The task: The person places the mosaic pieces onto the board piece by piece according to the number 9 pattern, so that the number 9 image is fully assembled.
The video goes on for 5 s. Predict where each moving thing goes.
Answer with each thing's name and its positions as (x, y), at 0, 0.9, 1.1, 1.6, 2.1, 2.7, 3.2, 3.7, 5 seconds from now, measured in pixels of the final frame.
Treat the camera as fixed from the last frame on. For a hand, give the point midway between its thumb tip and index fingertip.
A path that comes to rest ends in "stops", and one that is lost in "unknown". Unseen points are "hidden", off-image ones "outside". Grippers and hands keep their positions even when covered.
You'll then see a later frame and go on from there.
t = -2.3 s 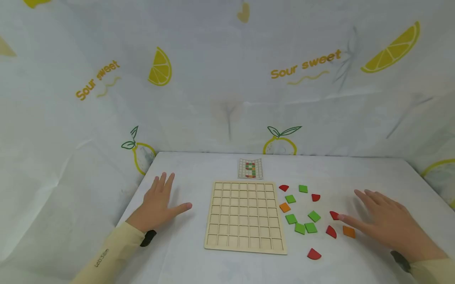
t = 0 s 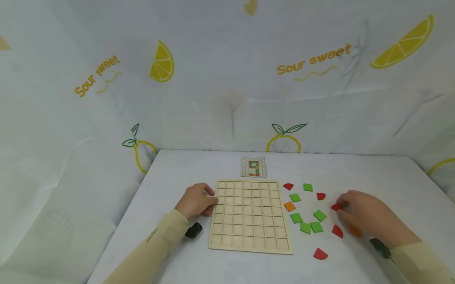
red quarter-circle tile: (336, 207) (256, 188) (245, 187) (238, 191) stops
right hand: (345, 212) (263, 191) (251, 189) (246, 192) (245, 193) (245, 193) (245, 194) (244, 194) (315, 189)

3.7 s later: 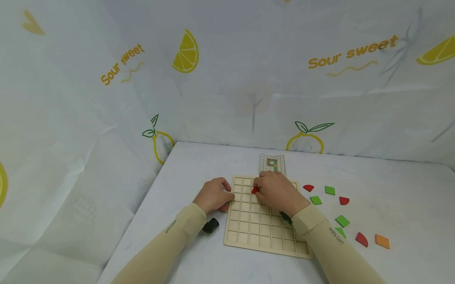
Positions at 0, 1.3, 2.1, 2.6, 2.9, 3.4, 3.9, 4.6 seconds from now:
green square tile: (330, 190) (330, 190) (330, 190) (330, 190) (328, 189) (314, 187) (293, 185) (269, 188)
right hand: (262, 192) (338, 193) (341, 194) (341, 194) (339, 194) (323, 192) (300, 188) (277, 191)

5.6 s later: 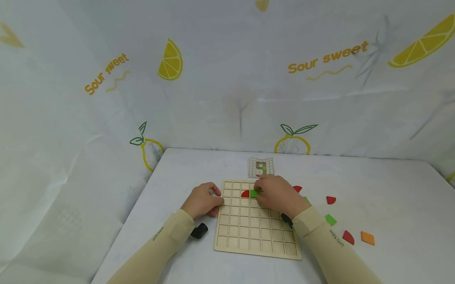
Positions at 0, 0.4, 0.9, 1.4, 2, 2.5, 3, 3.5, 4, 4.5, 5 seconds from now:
red quarter-circle tile: (331, 200) (331, 200) (331, 200) (331, 200) (331, 200) (331, 200) (330, 199) (325, 196) (307, 190) (272, 187) (263, 192)
right hand: (263, 196) (263, 195) (263, 196) (263, 196) (291, 193) (344, 207) (342, 207) (333, 202) (312, 195) (276, 192) (268, 196)

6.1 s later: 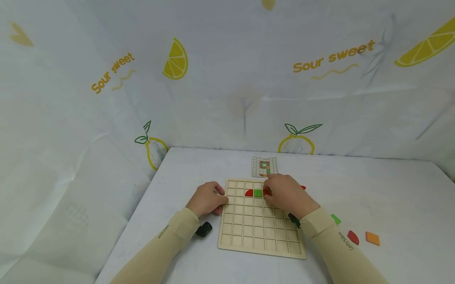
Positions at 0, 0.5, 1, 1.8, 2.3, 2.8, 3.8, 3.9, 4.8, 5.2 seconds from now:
green square tile: (336, 219) (336, 219) (335, 220) (335, 221) (335, 220) (331, 215) (267, 197) (259, 197) (249, 201) (248, 202)
right hand: (273, 196) (273, 197) (280, 194) (342, 224) (344, 227) (341, 221) (276, 202) (269, 203) (258, 204) (258, 204)

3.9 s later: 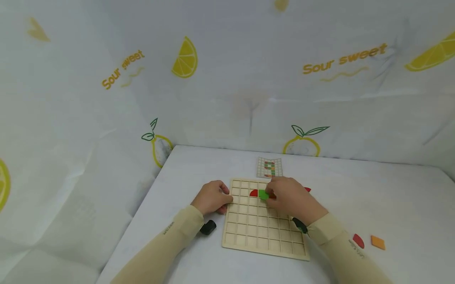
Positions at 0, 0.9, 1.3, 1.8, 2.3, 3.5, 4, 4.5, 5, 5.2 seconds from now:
green square tile: (264, 196) (254, 200) stops
green square tile: (313, 202) (313, 202) (313, 202) (313, 202) (313, 202) (313, 202) (313, 203) (313, 202) (308, 201) (302, 199)
right hand: (274, 201) (263, 202) (263, 202) (262, 202) (269, 201) (322, 207) (322, 208) (321, 207) (317, 206) (309, 204)

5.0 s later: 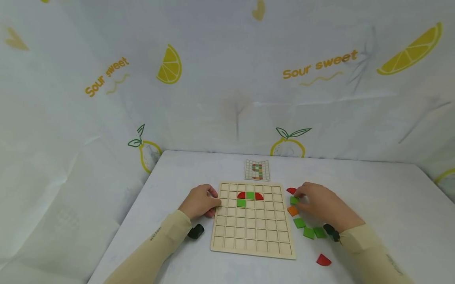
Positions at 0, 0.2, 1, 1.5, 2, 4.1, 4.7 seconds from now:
green square tile: (294, 200) (288, 199) (262, 201) (260, 203) stops
right hand: (302, 205) (294, 203) (269, 204) (269, 205) (268, 206) (300, 195) (299, 194)

